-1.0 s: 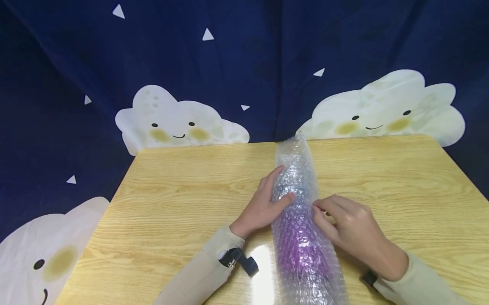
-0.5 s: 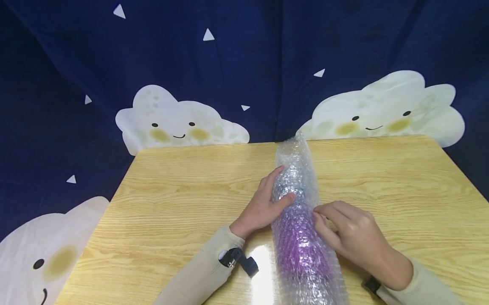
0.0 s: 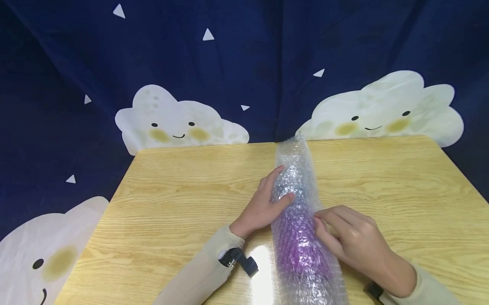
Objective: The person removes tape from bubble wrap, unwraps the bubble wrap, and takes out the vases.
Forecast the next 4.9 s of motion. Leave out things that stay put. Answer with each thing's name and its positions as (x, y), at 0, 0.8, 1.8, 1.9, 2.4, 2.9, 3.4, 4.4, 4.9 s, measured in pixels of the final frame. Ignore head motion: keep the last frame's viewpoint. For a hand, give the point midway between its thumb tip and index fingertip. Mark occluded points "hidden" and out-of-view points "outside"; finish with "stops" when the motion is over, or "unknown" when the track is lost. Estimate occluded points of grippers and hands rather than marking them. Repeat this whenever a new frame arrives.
right hand: (317, 221) (316, 242) (312, 257) (312, 257) (312, 255) (314, 256) (317, 256) (314, 260) (316, 261)

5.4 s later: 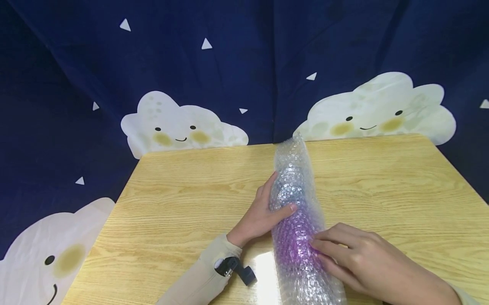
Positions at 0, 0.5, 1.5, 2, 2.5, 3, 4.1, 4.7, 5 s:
right hand: (311, 253) (314, 255) (318, 257) (318, 259) (321, 260) (320, 260) (316, 240) stops

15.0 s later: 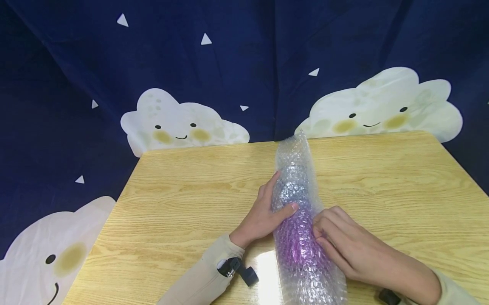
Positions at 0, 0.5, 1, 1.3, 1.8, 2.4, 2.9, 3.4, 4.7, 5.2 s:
clear bubble wrap sheet: (302, 224) (302, 224) (302, 224) (302, 224) (302, 224) (302, 224) (303, 224) (303, 224) (308, 224) (312, 224)
right hand: (319, 239) (320, 240) (320, 238) (319, 238) (320, 235) (321, 235) (322, 237) (322, 235) (334, 218) (338, 216)

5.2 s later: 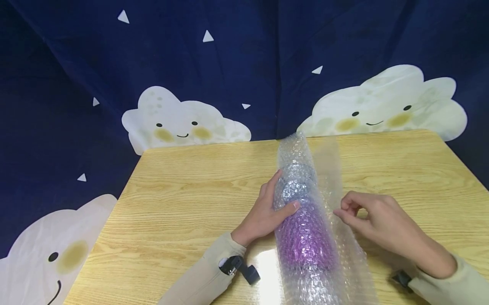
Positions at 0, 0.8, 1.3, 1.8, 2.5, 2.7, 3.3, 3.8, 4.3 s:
right hand: (340, 215) (344, 218) (346, 218) (348, 219) (350, 220) (350, 218) (350, 217) (346, 216) (345, 215)

